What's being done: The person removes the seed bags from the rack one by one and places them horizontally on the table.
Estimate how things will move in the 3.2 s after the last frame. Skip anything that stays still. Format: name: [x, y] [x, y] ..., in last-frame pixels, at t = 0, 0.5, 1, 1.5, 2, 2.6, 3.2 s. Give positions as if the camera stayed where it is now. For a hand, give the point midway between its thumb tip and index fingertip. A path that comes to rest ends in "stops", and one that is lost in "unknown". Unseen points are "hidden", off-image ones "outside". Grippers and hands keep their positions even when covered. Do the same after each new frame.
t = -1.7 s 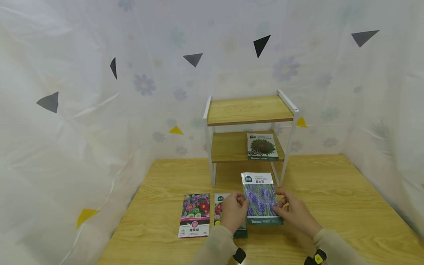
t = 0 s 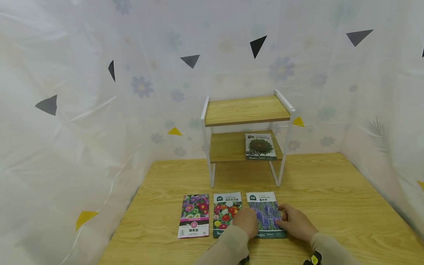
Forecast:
left hand: [258, 223] [258, 224] [258, 222] [257, 221] [252, 210] [242, 168] [246, 149]
right hand: [278, 216] [278, 215] [278, 215] [277, 214] [279, 211] [275, 183] [265, 153]

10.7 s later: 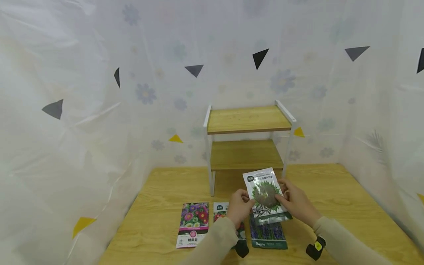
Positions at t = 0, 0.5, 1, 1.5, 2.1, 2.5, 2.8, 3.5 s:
sunflower seed packet: [266, 196] [280, 205] [294, 211] [299, 215] [301, 219] [302, 220] stops
left hand: [255, 200] [266, 205] [280, 209] [288, 216] [293, 222] [296, 224] [294, 223] [293, 226]
right hand: [277, 189] [291, 197] [304, 202] [307, 207] [309, 212] [312, 215] stops

